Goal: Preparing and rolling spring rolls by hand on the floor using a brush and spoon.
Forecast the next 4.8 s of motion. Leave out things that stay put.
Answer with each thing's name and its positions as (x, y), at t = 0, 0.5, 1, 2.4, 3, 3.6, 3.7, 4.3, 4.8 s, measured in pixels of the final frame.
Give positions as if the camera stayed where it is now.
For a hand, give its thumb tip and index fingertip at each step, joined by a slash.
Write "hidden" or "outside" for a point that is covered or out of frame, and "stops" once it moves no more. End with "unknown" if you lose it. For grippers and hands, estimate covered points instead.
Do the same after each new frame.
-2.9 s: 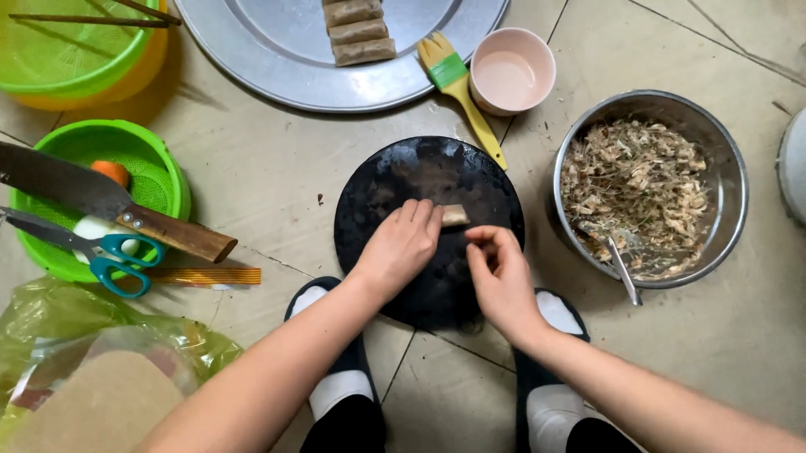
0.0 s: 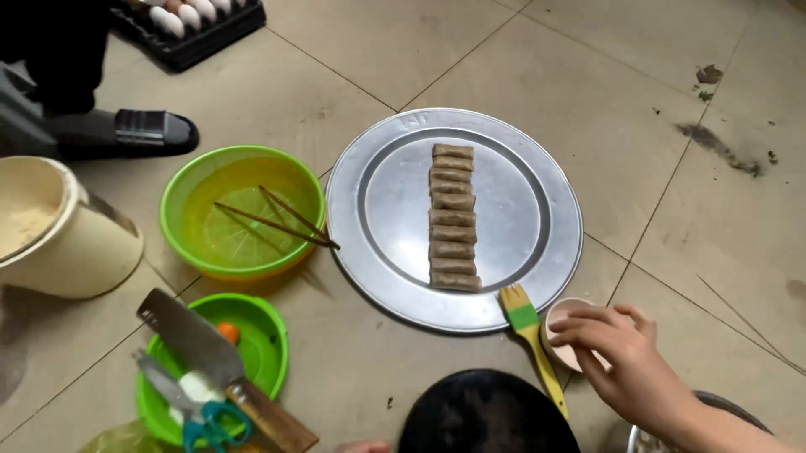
yellow and green pastry brush: (533, 342) (533, 342) (533, 342) (536, 338) (528, 330) (617, 440) outside (522, 439) outside

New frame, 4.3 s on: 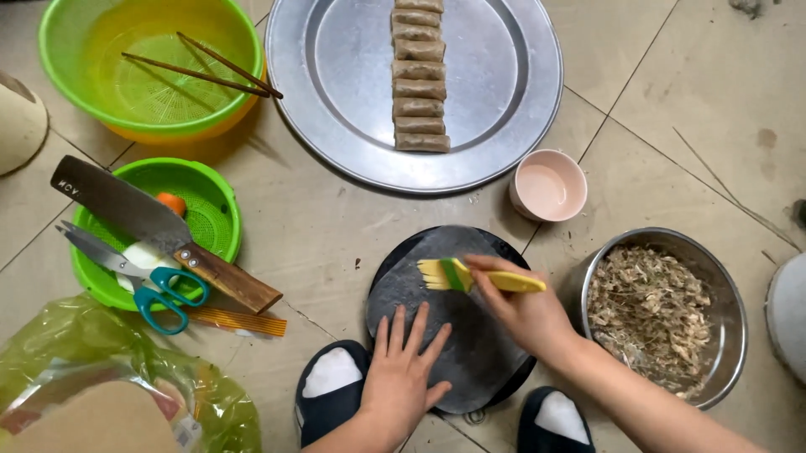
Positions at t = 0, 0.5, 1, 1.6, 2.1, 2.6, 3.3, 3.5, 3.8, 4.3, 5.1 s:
yellow and green pastry brush: (481, 277) (476, 292) (624, 181) (648, 180) (668, 176) (629, 215) (501, 259) (532, 269) (506, 283) (448, 344) (535, 303)
left hand: (452, 386)/(452, 323) (452, 384)/(430, 329) (432, 371)/(430, 331) (423, 365)/(423, 332) (424, 366)/(424, 332) (422, 366)/(422, 332) (411, 363)/(412, 325) (411, 362)/(409, 323) (404, 365)/(406, 332) (404, 369)/(412, 341) (399, 365)/(363, 322)
right hand: (478, 278)/(466, 264) (471, 305)/(455, 304) (603, 181)/(610, 169) (636, 171)/(631, 168) (657, 168)/(652, 162) (619, 233)/(605, 229) (500, 260)/(498, 260) (516, 287)/(510, 286) (509, 298)/(500, 300) (461, 344)/(455, 353) (533, 317)/(527, 319)

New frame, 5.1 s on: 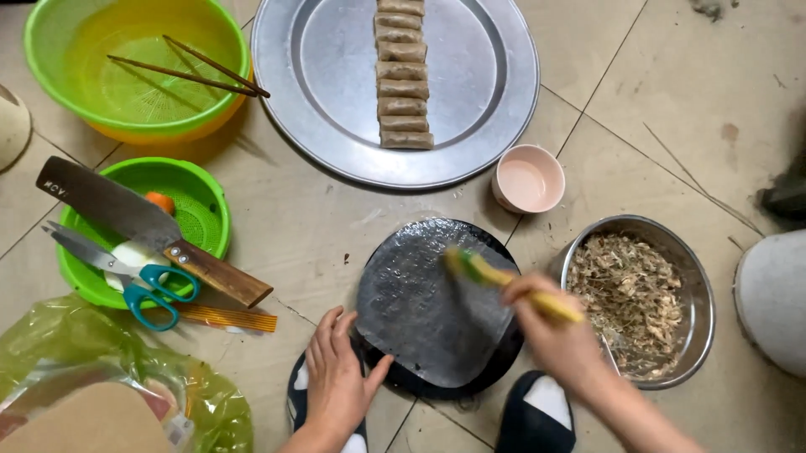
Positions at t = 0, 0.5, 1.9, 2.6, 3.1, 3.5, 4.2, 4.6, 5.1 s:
yellow and green pastry brush: (511, 284) (583, 183) (537, 298) (579, 284) (586, 184) (607, 200) (511, 384) (541, 358) (538, 337)
left hand: (387, 357)/(350, 316) (361, 330)/(347, 305) (369, 337)/(355, 314) (368, 340)/(356, 315) (384, 361)/(396, 338) (382, 365)/(397, 341) (385, 374)/(401, 339) stops
right hand: (513, 303)/(507, 305) (575, 179)/(570, 177) (524, 330)/(512, 326) (573, 305)/(561, 303) (579, 183)/(569, 179) (598, 196)/(591, 192) (526, 394)/(507, 396) (537, 383)/(526, 376) (534, 358)/(520, 356)

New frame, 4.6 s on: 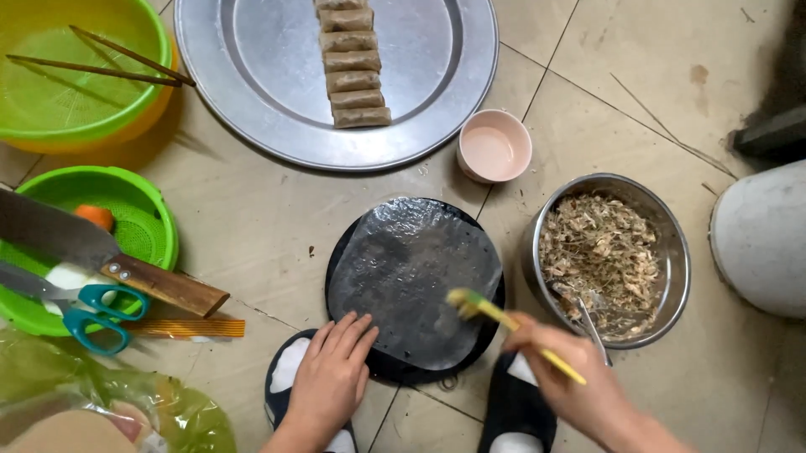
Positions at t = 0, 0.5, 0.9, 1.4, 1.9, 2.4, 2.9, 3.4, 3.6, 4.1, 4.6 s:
yellow and green pastry brush: (516, 331) (512, 310) (511, 238) (434, 156) (443, 152) stops
metal spoon: (591, 327) (591, 327) (591, 327) (591, 327) (591, 327) (591, 327) (662, 279) (658, 271) (642, 290) (648, 296) (626, 283)
left hand: (363, 363)/(376, 328) (363, 363)/(375, 330) (367, 360)/(379, 333) (395, 373)/(407, 352) (381, 374)/(394, 353) (341, 322)/(321, 302) (341, 316)/(337, 320) (348, 305)/(314, 269) (406, 380)/(411, 327) (409, 382)/(420, 333) (414, 378)/(425, 357)
right hand: (515, 357)/(503, 351) (510, 332)/(495, 332) (505, 253)/(492, 247) (460, 201)/(436, 184) (483, 255)/(477, 233) (598, 392)/(597, 327) (649, 298)/(637, 285) (648, 290)/(628, 278) (620, 308)/(609, 298) (636, 281)/(616, 290) (623, 278)/(601, 278)

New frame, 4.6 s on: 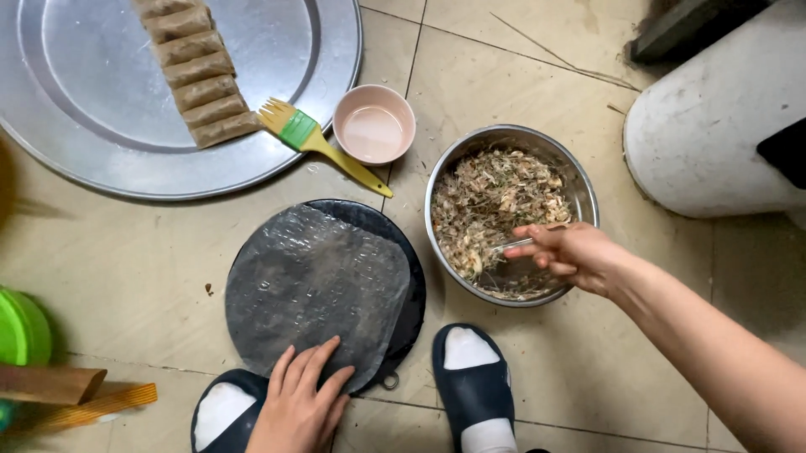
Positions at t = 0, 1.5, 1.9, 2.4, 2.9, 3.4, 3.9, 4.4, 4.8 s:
metal spoon: (516, 245) (545, 249) (483, 285) (371, 329) (387, 323) (516, 249) (529, 257) (508, 255) (531, 243)
left hand: (344, 394)/(350, 370) (339, 393)/(346, 372) (319, 382)/(311, 348) (356, 379)/(360, 336) (350, 373)/(350, 332) (339, 363)/(322, 311) (343, 375)/(318, 324) (334, 374)/(312, 336) (319, 370)/(307, 340)
right hand: (531, 232)/(515, 236) (590, 251)/(569, 244) (515, 277)/(491, 278) (389, 331)/(374, 327) (414, 338)/(397, 321) (553, 275)/(540, 256) (543, 252)/(532, 250) (538, 242)/(524, 247) (567, 236)/(549, 243)

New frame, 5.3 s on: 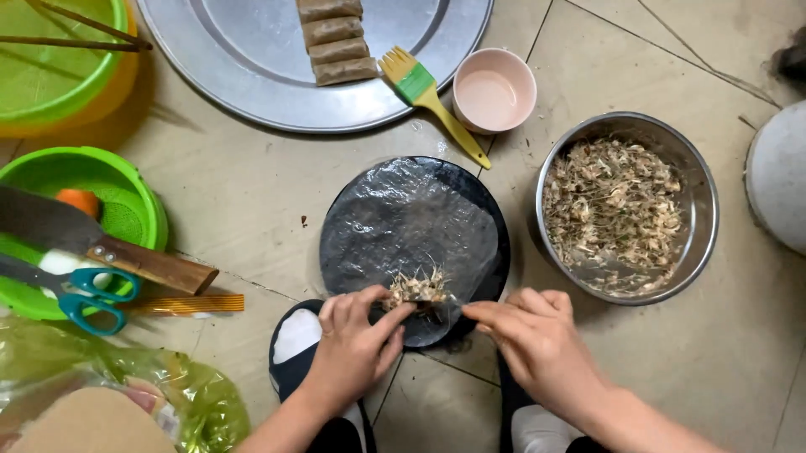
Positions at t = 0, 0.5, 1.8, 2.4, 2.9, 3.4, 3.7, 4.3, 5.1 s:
rice paper sheet: (408, 252) (408, 252) (407, 251) (408, 250) (409, 242) (404, 227) (407, 222) (409, 233) (410, 237)
metal spoon: (466, 310) (636, 256) (585, 250) stops
left hand: (399, 328)/(408, 305) (402, 331)/(381, 271) (400, 331)/(394, 310) (413, 333)/(403, 337) (419, 332)/(409, 325) (398, 270)/(395, 266) (401, 257)/(399, 238) (414, 298)/(410, 268) (412, 299)/(400, 277)
right hand: (488, 325)/(472, 307) (647, 286)/(637, 265) (452, 331)/(450, 311) (445, 334)/(454, 331) (441, 308)/(447, 311) (435, 306)/(413, 286) (422, 280)/(410, 255) (423, 296)/(422, 272) (426, 298)/(428, 275)

